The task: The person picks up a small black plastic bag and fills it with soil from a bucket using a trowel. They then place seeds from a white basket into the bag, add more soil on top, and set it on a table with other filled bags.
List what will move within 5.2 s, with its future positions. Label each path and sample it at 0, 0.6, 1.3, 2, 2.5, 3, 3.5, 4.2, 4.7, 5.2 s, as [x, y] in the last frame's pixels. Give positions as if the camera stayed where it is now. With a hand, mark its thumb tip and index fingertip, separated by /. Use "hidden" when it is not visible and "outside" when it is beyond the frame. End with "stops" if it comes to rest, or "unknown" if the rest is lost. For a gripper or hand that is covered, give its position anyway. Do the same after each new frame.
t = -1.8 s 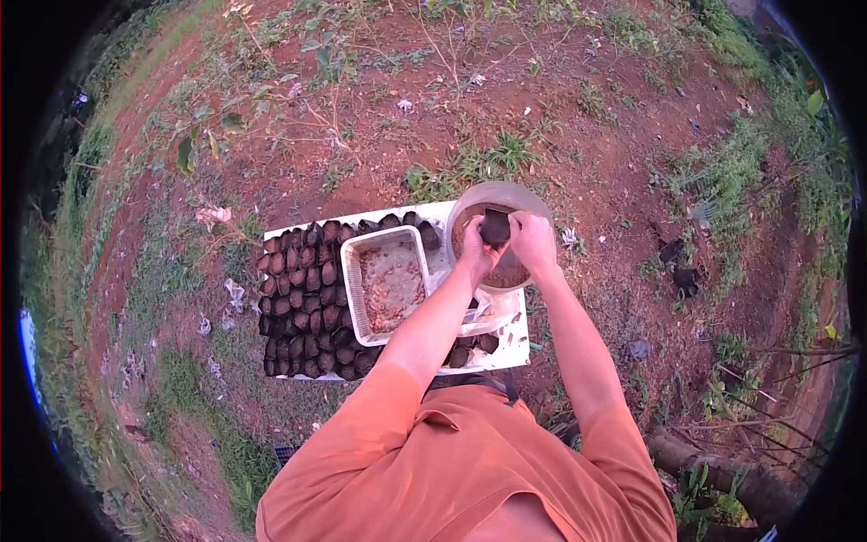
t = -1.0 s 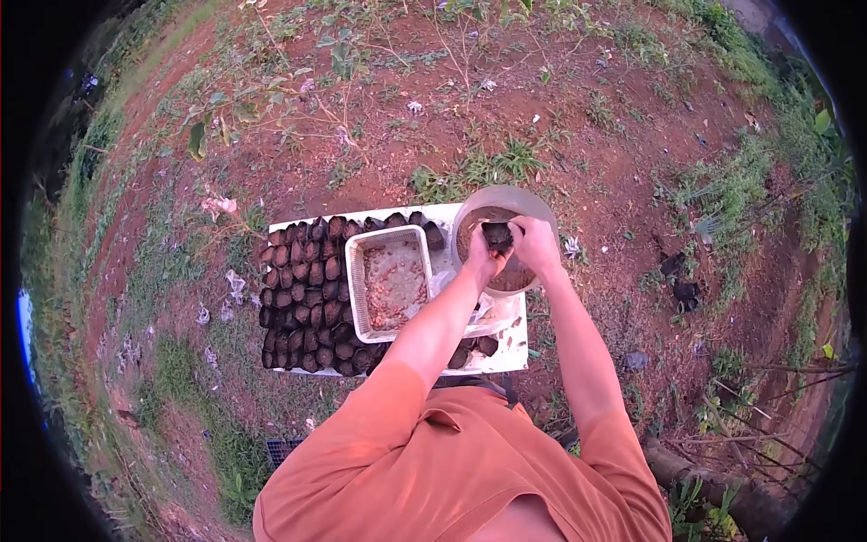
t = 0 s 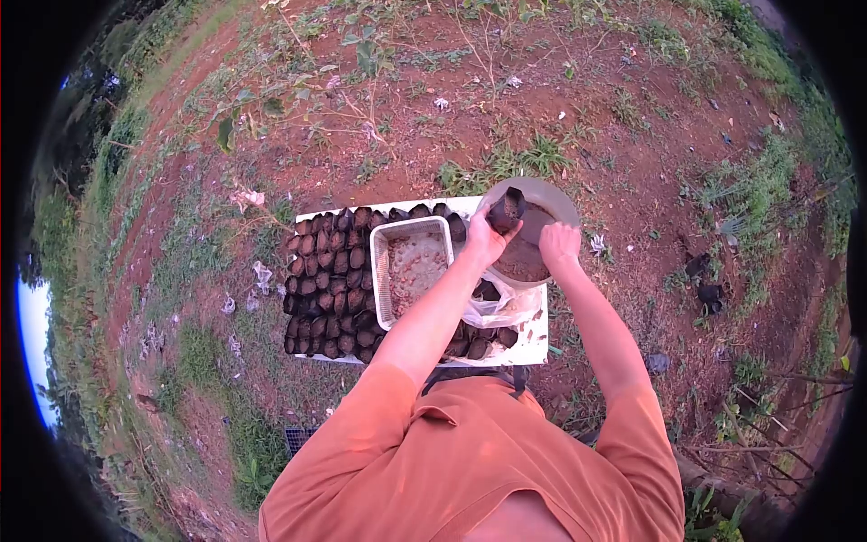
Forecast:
small black plastic bag: [505, 211] [501, 212] [521, 229] [514, 228] [517, 233] [521, 235] [523, 239] [525, 240] [457, 224] [445, 235]
metal trowel with wooden handle: [539, 229] [535, 242] [561, 229] [551, 232] hidden hidden hidden hidden [540, 249] [540, 249]
left hand: [487, 204]/[506, 199] [484, 203]/[501, 199] [504, 219]/[512, 220] [504, 214]/[514, 211] [505, 220]/[518, 217] [509, 219]/[525, 222] [526, 217]/[534, 225] [513, 227]/[514, 235] [447, 206]/[458, 222] [437, 220]/[440, 235]
right hand: [549, 233]/[551, 237] [543, 250]/[556, 247] [585, 241]/[593, 236] [563, 236]/[570, 237] [528, 220]/[529, 228] [533, 221]/[532, 226] [534, 221]/[530, 231] [539, 230]/[536, 235] [485, 240]/[484, 233] [444, 283]/[457, 267]

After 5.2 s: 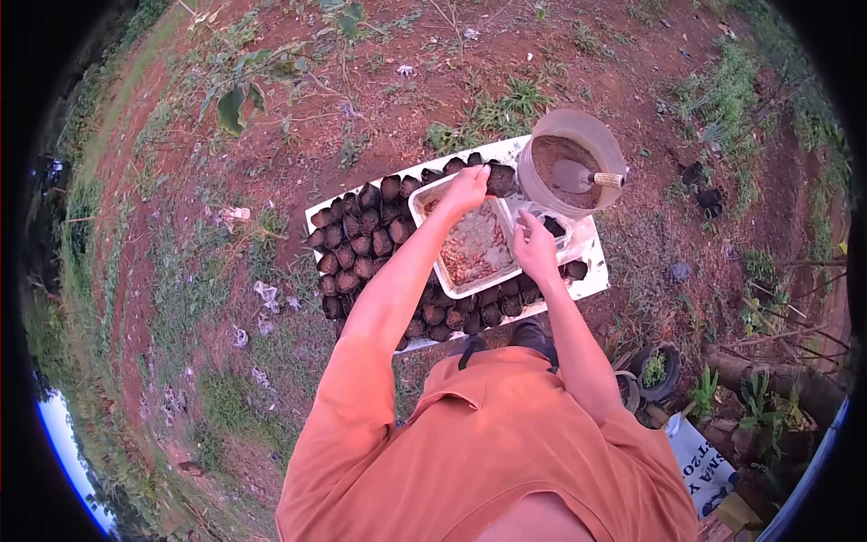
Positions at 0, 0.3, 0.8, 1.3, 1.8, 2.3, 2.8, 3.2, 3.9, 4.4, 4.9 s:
small black plastic bag: [500, 180] [507, 187] [511, 188] [513, 192] stops
small black plastic bag: hidden hidden hidden hidden hidden hidden hidden [552, 226] [467, 250] [424, 285] [429, 284]
left hand: [489, 167]/[492, 182] [496, 173]/[496, 182] [504, 177]/[498, 184] [509, 184]/[503, 186] [509, 182]/[504, 181] [506, 224]/[503, 223] [542, 248]/[543, 232] [546, 229]/[539, 227] [445, 260]/[449, 261] [412, 288]/[411, 285] [418, 294]/[420, 284]
right hand: [517, 228]/[523, 209] [513, 212]/[523, 186] [511, 205]/[520, 194] [510, 208]/[516, 202] [511, 211]/[516, 200] [545, 246]/[547, 247] [560, 258]/[562, 242] [558, 260]/[557, 235] [487, 245]/[479, 246] [432, 276]/[444, 286] [421, 275]/[441, 288]

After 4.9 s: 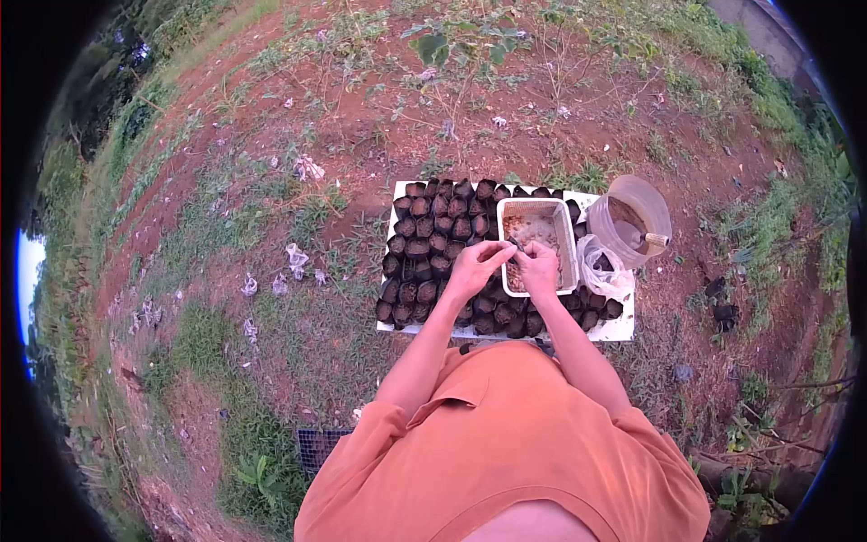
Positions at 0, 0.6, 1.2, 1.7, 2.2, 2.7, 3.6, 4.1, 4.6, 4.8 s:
small black plastic bag: [516, 252] [498, 231] [491, 236] [466, 240] [465, 238] [468, 233] [480, 230] [511, 235] [565, 256] [588, 249]
left hand: [509, 252]/[509, 249] [489, 234]/[487, 238] [474, 249]/[467, 248] [447, 256]/[445, 234] [450, 248]/[442, 239] [456, 246]/[450, 238] [473, 247]/[462, 245] [507, 237]/[484, 214] [556, 234]/[568, 238] [577, 233]/[588, 237]
right hand: [509, 245]/[521, 262] [502, 238]/[497, 242] [509, 244]/[506, 221] [490, 247]/[480, 222] [476, 252]/[477, 229] [491, 241]/[487, 226] [491, 234]/[493, 225] [526, 236]/[521, 225] [586, 247]/[577, 234] [602, 245]/[600, 233]

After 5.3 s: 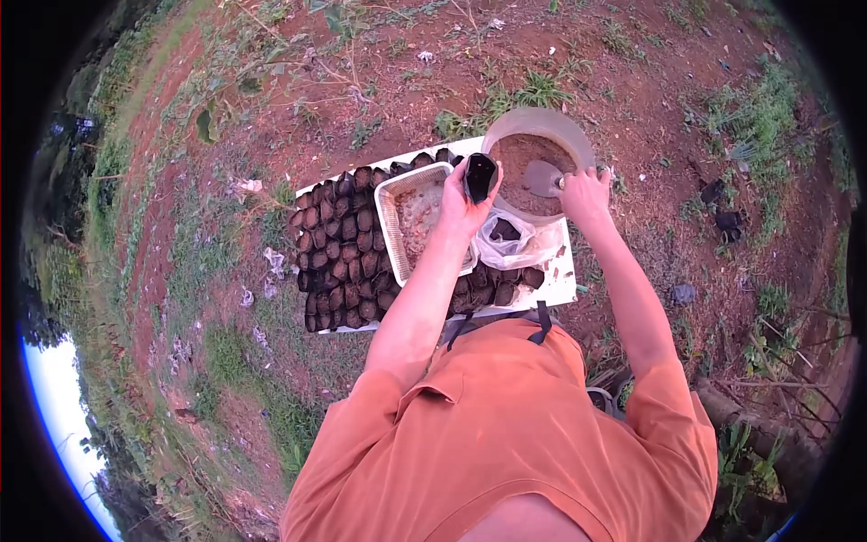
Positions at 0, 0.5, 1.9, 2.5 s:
metal trowel with wooden handle: [553, 180] [552, 162] [541, 174] [571, 165]
small black plastic bag: [478, 178] [487, 175] [500, 167] [517, 163]
left hand: [461, 160]/[480, 157] [469, 160]/[484, 155] [480, 159]/[493, 155] [493, 158]/[501, 155]
right hand: [562, 194]/[572, 186] [570, 173]/[571, 168] [549, 175]/[563, 176] [594, 162]/[605, 171]

